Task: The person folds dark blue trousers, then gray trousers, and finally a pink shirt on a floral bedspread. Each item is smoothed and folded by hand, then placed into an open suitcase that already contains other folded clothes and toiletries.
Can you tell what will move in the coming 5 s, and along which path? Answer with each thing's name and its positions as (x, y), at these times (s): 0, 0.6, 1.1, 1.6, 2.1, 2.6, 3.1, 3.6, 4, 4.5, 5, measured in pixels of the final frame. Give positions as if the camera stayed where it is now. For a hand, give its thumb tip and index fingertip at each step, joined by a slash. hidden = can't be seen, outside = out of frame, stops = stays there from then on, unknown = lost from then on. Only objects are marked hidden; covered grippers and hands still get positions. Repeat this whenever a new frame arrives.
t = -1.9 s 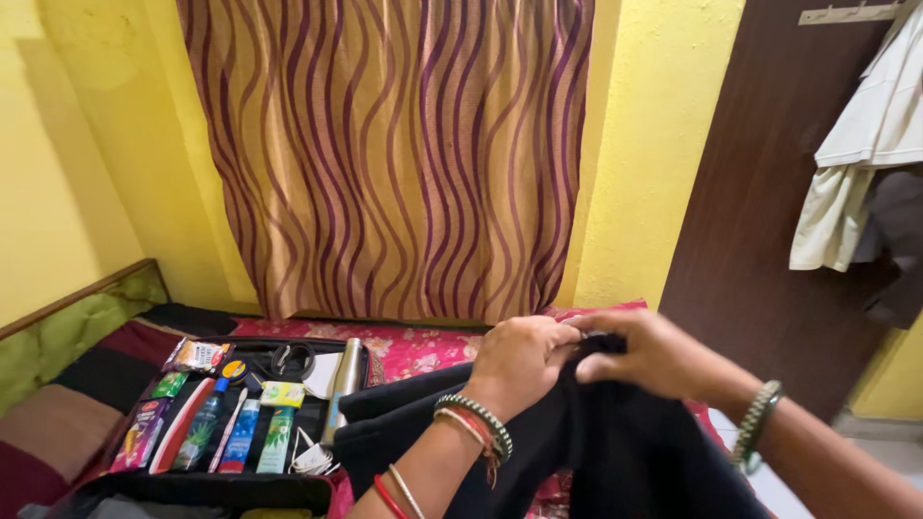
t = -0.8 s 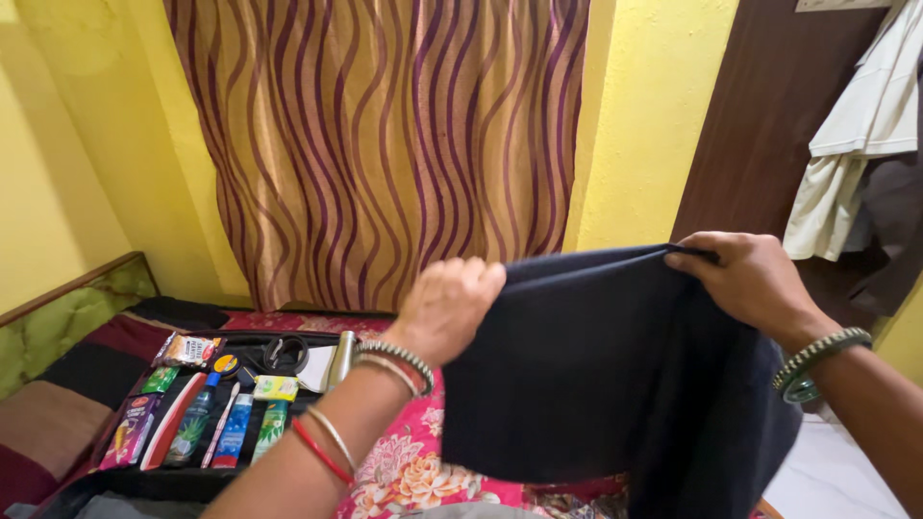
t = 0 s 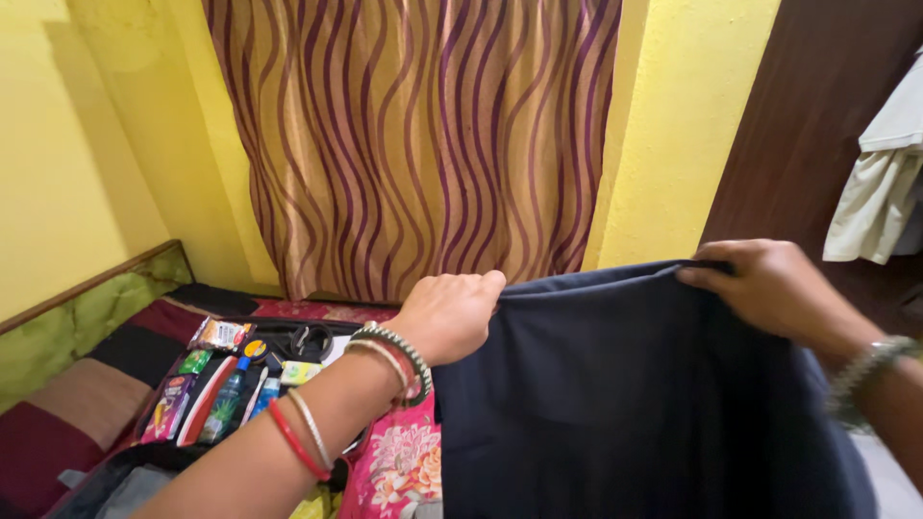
dark blue trousers: (635, 396) (588, 403) (596, 432) (594, 438) (614, 438) (683, 409) (657, 414) (580, 403) (599, 401) (612, 425) (647, 501)
left hand: (489, 306)/(489, 295) (509, 302)/(525, 313) (557, 361)/(559, 359) (567, 369)/(565, 352) (580, 368)/(574, 348) (448, 456)/(442, 440) (415, 378)/(413, 359) (365, 298)/(361, 295) (367, 311)/(360, 312) (375, 332)/(365, 320) (357, 466)/(362, 452)
right hand: (680, 275)/(699, 255) (642, 249)/(669, 257) (616, 293)/(620, 266) (598, 313)/(587, 319) (602, 343)/(591, 263) (792, 254)/(796, 217) (823, 296)/(820, 263) (777, 353)/(774, 322) (781, 341)/(775, 311) (807, 350)/(800, 318) (817, 433)/(792, 401)

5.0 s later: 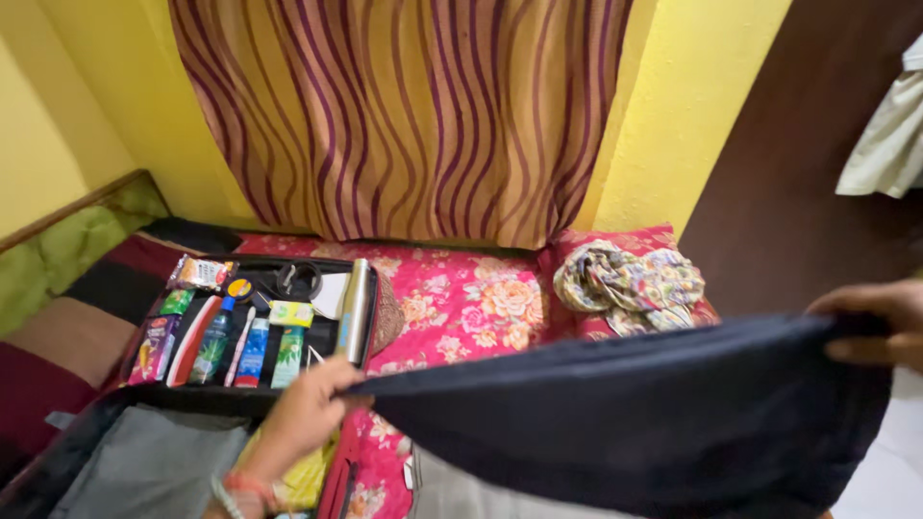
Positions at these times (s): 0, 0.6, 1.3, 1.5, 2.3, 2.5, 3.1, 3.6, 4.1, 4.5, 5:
dark blue trousers: (649, 418) (447, 425) (487, 518) stops
left hand: (364, 400)/(367, 387) outside/(342, 498) (456, 500)/(432, 475) (458, 460)/(433, 453) (499, 494)/(508, 460) (483, 473)/(495, 450) (486, 474)/(498, 459) (486, 442)/(487, 412) (492, 477)/(489, 446) outside/(446, 484) outside
right hand: (822, 347)/(799, 317) (569, 317)/(551, 296) (509, 504)/(514, 468) (503, 495)/(508, 464) outside outside/(491, 497) (486, 507)/(469, 477) (471, 459)/(466, 426) (493, 480)/(498, 449) outside/(544, 492) outside

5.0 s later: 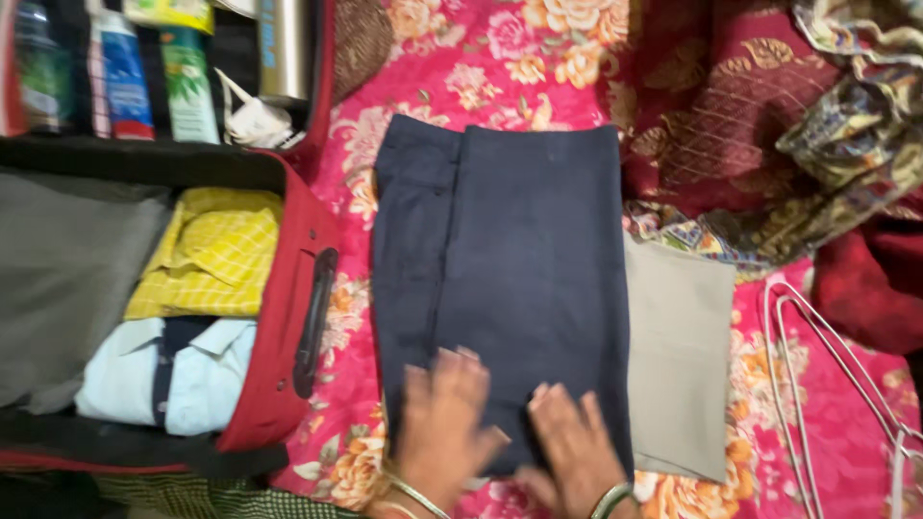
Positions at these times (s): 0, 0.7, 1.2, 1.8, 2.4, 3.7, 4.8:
dark blue trousers: (505, 296) (516, 286) (540, 172) (501, 317) (514, 291) (535, 283) (523, 295)
left hand: (494, 442)/(475, 376) (476, 419)/(479, 392) (472, 178)/(464, 191) (489, 434)/(490, 429) (497, 211)/(488, 169) (475, 358)/(487, 313) (521, 331)/(527, 286)
right hand: (527, 473)/(541, 405) (549, 459)/(540, 402) (742, 181)/(674, 129) (657, 379)/(620, 362) (557, 203)/(555, 164) (580, 336)/(559, 298) (521, 342)/(516, 300)

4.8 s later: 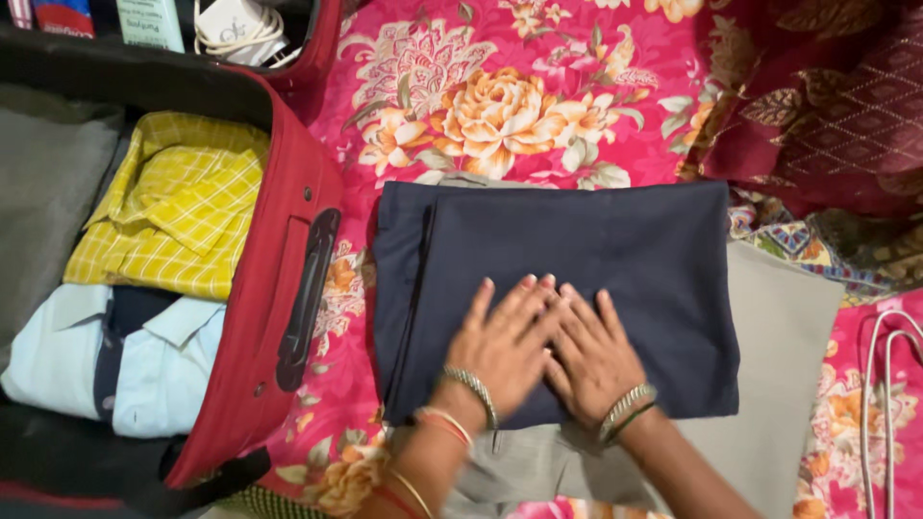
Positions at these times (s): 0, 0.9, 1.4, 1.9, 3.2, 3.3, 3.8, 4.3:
left hand: (548, 349)/(562, 293) (543, 156)/(536, 103) (576, 246)/(595, 202) (636, 392)/(654, 313) (451, 419)/(460, 405) (455, 417)/(431, 388) (548, 281)/(566, 220) (556, 259)/(569, 196)
right hand: (544, 360)/(544, 307) (587, 154)/(593, 113) (611, 255)/(628, 200) (667, 393)/(713, 372) (610, 417)/(579, 358) (595, 422)/(581, 368) (639, 295)/(649, 239) (539, 305)/(533, 256)

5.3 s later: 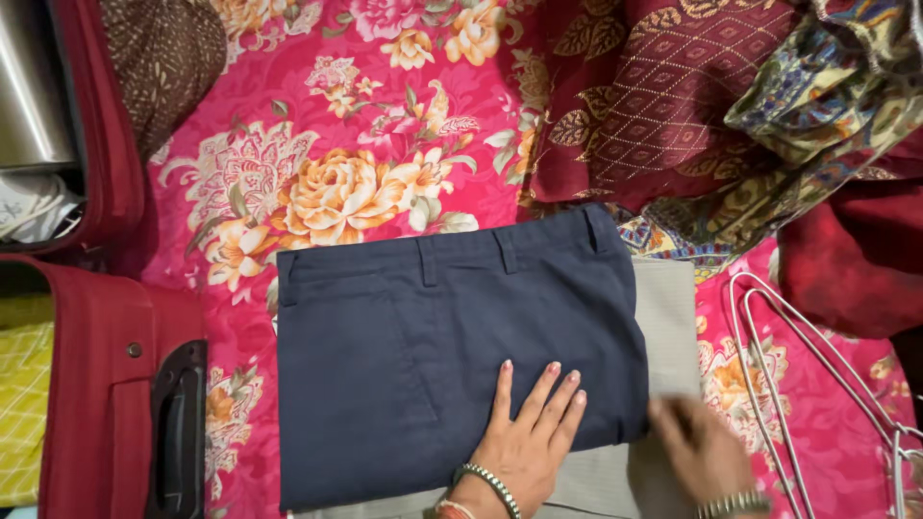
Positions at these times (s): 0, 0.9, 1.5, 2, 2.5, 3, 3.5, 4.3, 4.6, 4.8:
dark blue trousers: (461, 353) (460, 352) (460, 352) (460, 352) (460, 352) (460, 352) (460, 352) (559, 235) (498, 367) (502, 370)
left hand: (557, 448)/(573, 383) (560, 474)/(563, 407) (461, 356)/(468, 299) (407, 392)/(402, 336) (384, 308)/(370, 258) (365, 307)/(348, 253) (375, 500)/(307, 463) outside/(529, 449) (488, 508)/(472, 423) (449, 454)/(394, 397)
right hand: (657, 401)/(666, 398) (561, 439)/(565, 368) (545, 303)/(542, 245) (419, 427)/(413, 372) (407, 281)/(401, 235) (490, 260)/(505, 209) (373, 486)/(338, 424) (756, 374)/(689, 307) (635, 445)/(708, 422) (522, 423)/(554, 368)

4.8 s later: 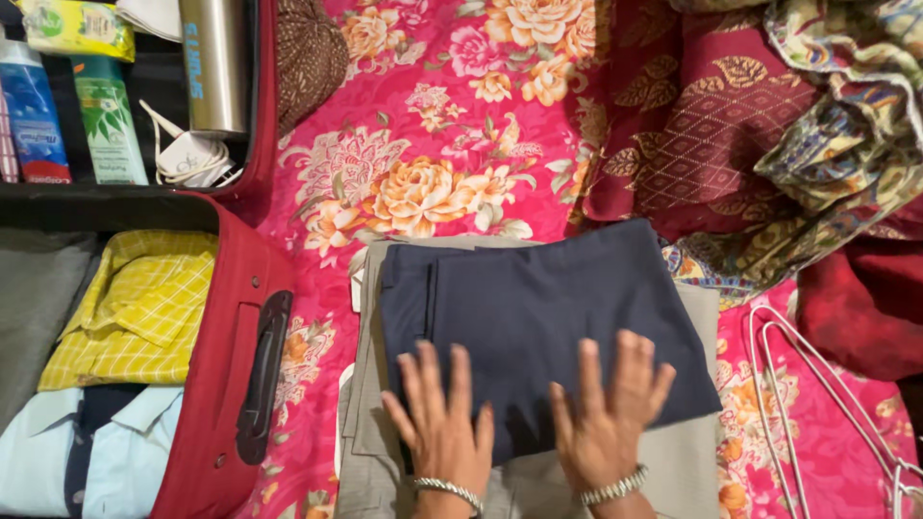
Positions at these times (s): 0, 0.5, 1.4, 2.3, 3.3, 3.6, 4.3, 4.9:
dark blue trousers: (545, 343) (531, 339) (572, 364) (197, 356) outside outside outside outside
left hand: (490, 408)/(454, 352) (451, 372)/(390, 357) (513, 384)/(481, 348) (149, 432)/(88, 399) outside outside outside outside
right hand: (555, 389)/(589, 345) (628, 330)/(684, 301) (644, 363)/(662, 332) (345, 302)/(287, 256) outside outside outside outside

